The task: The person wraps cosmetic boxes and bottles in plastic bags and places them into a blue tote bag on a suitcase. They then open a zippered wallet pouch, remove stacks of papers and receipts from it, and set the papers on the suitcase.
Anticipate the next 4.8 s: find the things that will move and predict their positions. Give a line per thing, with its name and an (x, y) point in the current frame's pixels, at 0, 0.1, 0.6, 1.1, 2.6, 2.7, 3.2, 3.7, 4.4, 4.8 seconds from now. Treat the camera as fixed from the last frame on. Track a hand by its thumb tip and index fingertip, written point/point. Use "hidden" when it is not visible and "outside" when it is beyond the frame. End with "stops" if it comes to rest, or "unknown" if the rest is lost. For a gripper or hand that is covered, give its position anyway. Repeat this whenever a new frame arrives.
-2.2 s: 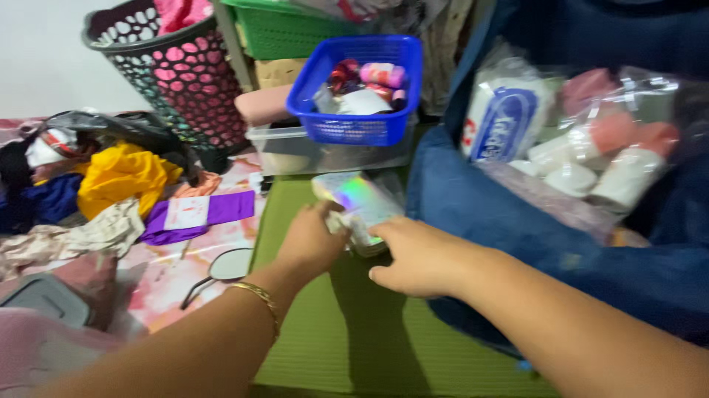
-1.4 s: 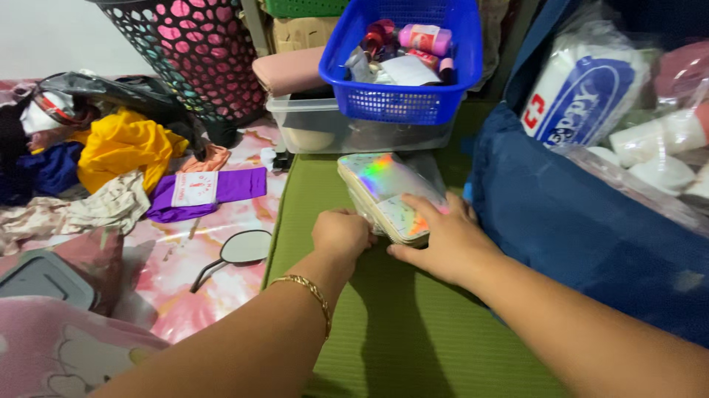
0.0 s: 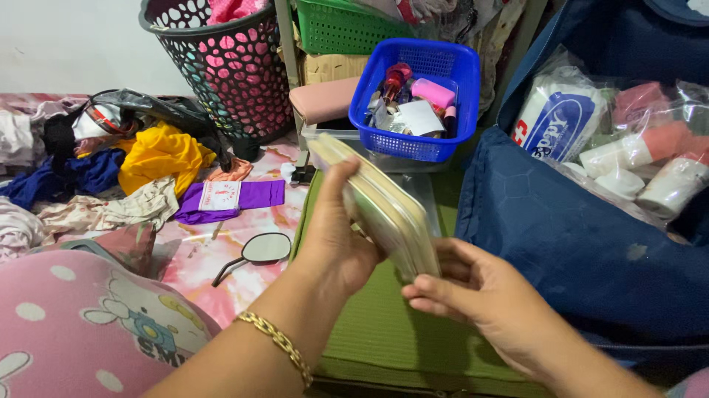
holographic zippered wallet: (379, 212) (372, 206) (414, 225) (441, 254) (404, 248) (411, 255) (399, 256) (392, 235) (352, 197) (376, 206)
left hand: (347, 162)/(365, 174) (339, 152)/(360, 168) (417, 199)/(436, 206) (441, 261)/(448, 201) (389, 176)/(422, 220) (413, 180)/(411, 196) (391, 179)/(418, 224) (384, 168)/(408, 199) (298, 153)/(351, 164) (344, 155)/(365, 166)
right hand: (424, 280)/(415, 254) (429, 280)/(424, 264) (470, 194)/(421, 197) (464, 138)/(447, 156) (434, 144)/(442, 135) (436, 150)/(445, 142) (415, 195)/(417, 188) (409, 226)/(415, 214) (418, 253)/(420, 241) (458, 221)/(436, 233)

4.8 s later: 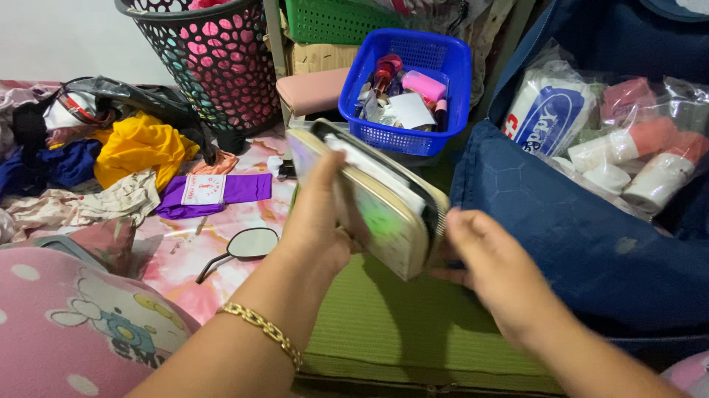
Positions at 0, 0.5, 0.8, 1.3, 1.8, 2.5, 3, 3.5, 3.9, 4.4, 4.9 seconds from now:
holographic zippered wallet: (371, 199) (422, 209) (413, 225) (410, 225) (411, 229) (406, 234) (409, 234) (414, 233) (430, 232) (357, 204) (347, 218)
thick stack of folded papers with colorful print: hidden (446, 195) (438, 219) (440, 217) (418, 216) (424, 221) (420, 219) (425, 217) (433, 213) (432, 187) (443, 252)
loose bunch of white receipts: hidden (380, 203) (383, 226) (382, 224) (382, 227) (382, 230) hidden hidden hidden hidden hidden
left hand: (340, 147)/(360, 159) (368, 202)/(384, 195) (368, 229)/(379, 199) (371, 229)/(380, 199) (390, 201)/(386, 198) (377, 228)/(368, 206) (413, 226)/(362, 193) (393, 234)/(369, 195) (400, 235)/(381, 191) (333, 204)/(316, 176) (309, 206)/(301, 183)
right hand: (453, 215)/(431, 227) (506, 208)/(496, 201) (480, 242)/(481, 220) (455, 240)/(469, 216) (416, 250)/(427, 216) (443, 242)/(435, 223) (427, 249)/(436, 229) (416, 255)/(432, 237) (422, 244)/(438, 217) (435, 193)/(486, 128) (443, 250)/(452, 201)

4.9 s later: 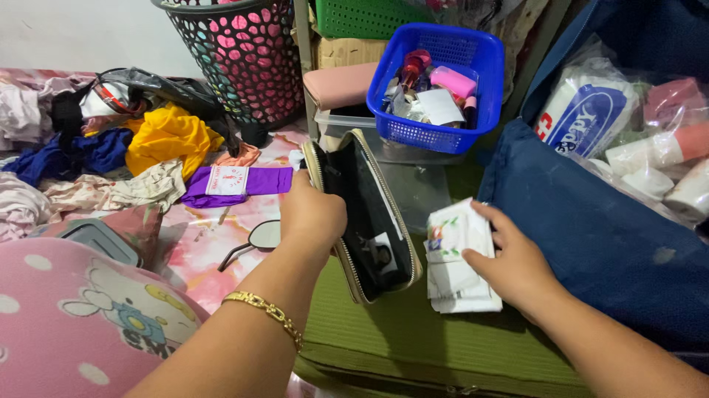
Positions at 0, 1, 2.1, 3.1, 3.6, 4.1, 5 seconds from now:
holographic zippered wallet: (362, 218) (400, 192) (440, 208) (407, 211) (409, 211) (437, 208) (420, 272)
thick stack of folded papers with colorful print: (462, 256) (452, 296) stops
loose bunch of white receipts: hidden (380, 196) (404, 201) (387, 209) (381, 210) (395, 195) (410, 234)
left hand: (324, 205)/(317, 181) (363, 187)/(371, 169) (389, 208)/(391, 171) (376, 202)/(369, 178) (373, 212)/(362, 177) (384, 207)/(383, 168) (388, 217)/(383, 223)
right hand: (461, 253)/(471, 203) (424, 217)/(418, 200) (404, 219)/(430, 217) (404, 228)/(398, 201) (392, 230)/(404, 192) (395, 220)/(396, 208) (406, 236)/(394, 241)

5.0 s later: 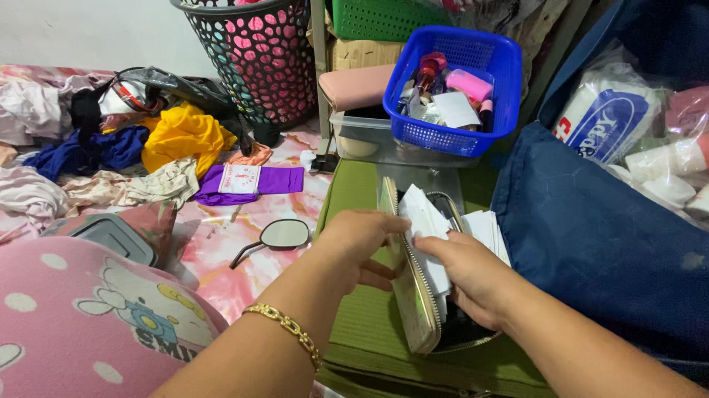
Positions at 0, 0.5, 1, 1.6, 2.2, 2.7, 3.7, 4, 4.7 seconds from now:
holographic zippered wallet: (434, 276) (435, 279) (400, 251) (339, 210) (347, 184) (352, 184) (408, 189) (377, 182) (332, 164)
loose bunch of white receipts: (427, 238) (425, 248) (461, 214) (426, 249) (399, 268) (381, 292) stops
small portrait photo: hidden hidden hidden (364, 309) (322, 337) stops
small bunch of white paper slips: hidden hidden (364, 232) (292, 182) (303, 180) (309, 177) (395, 190) (415, 155) (390, 269)
left hand: (404, 220)/(398, 226) (405, 237)/(404, 241) (357, 226)/(364, 228) (294, 202)/(290, 203) (301, 195)/(308, 184) (302, 190)/(305, 167) (365, 192)/(385, 186) (340, 182)/(356, 169) (295, 180)/(309, 171)
right hand: (421, 240)/(408, 245) (411, 262)/(409, 258) (463, 208)/(459, 198) (429, 244)/(429, 240) (421, 252)/(432, 234) (444, 228)/(442, 207) (400, 212)/(404, 183) (425, 183)/(429, 157) (423, 263)/(437, 249)

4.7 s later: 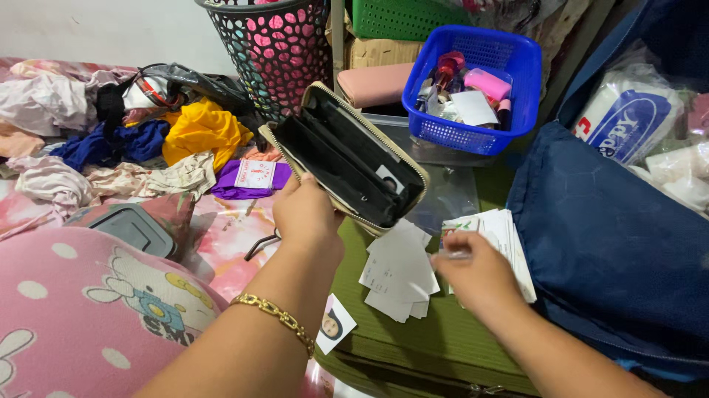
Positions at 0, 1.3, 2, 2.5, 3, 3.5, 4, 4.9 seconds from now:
holographic zippered wallet: (346, 158) (414, 181) (454, 228) (448, 230) (417, 244) (421, 240) (423, 251) (423, 257)
left hand: (308, 173)/(322, 164) (371, 174)/(388, 173) (409, 186)/(423, 185) (398, 190)/(407, 199) (420, 173)/(392, 137) (404, 162)/(388, 133) (414, 170)/(401, 157) (411, 184)/(387, 160)
right hand: (433, 259)/(448, 246) (431, 215)/(435, 208) (485, 186)/(495, 172) (481, 180)/(475, 198) (443, 172)/(438, 198) (433, 188)/(442, 176) (427, 193)/(431, 182) (415, 223)/(423, 212)

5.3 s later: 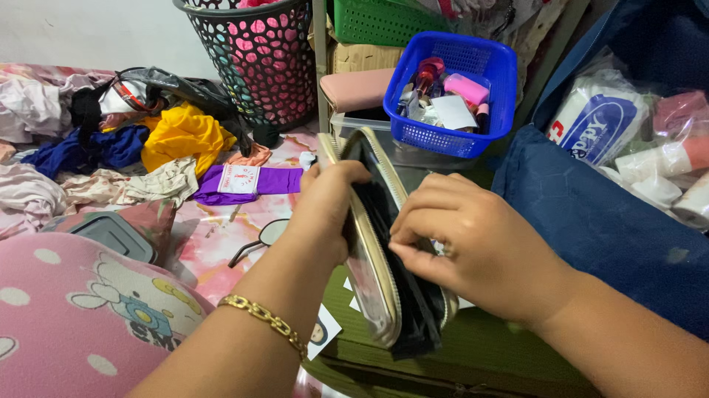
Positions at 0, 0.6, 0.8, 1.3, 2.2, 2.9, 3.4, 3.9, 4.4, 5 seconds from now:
holographic zippered wallet: (388, 243) (353, 209) (388, 201) (401, 203) (418, 193) (425, 209) (439, 233) (447, 235) (452, 236) (442, 234)
left hand: (365, 170)/(338, 161) (328, 152)/(351, 161) (352, 149)/(378, 157) (360, 159)/(389, 158) (401, 197)/(399, 160) (400, 201)/(416, 192) (425, 225)/(397, 170) (425, 225)/(405, 159) (428, 221)/(414, 175) (412, 216)/(407, 185)
right hand: (397, 257)/(408, 247) (413, 270)/(417, 263) (422, 222)/(434, 218) (439, 209)/(438, 207) (459, 195)/(455, 170) (459, 201)/(445, 194) (429, 229)/(427, 210) (433, 226)/(434, 203) (434, 222)/(444, 209) (466, 202)/(449, 186)

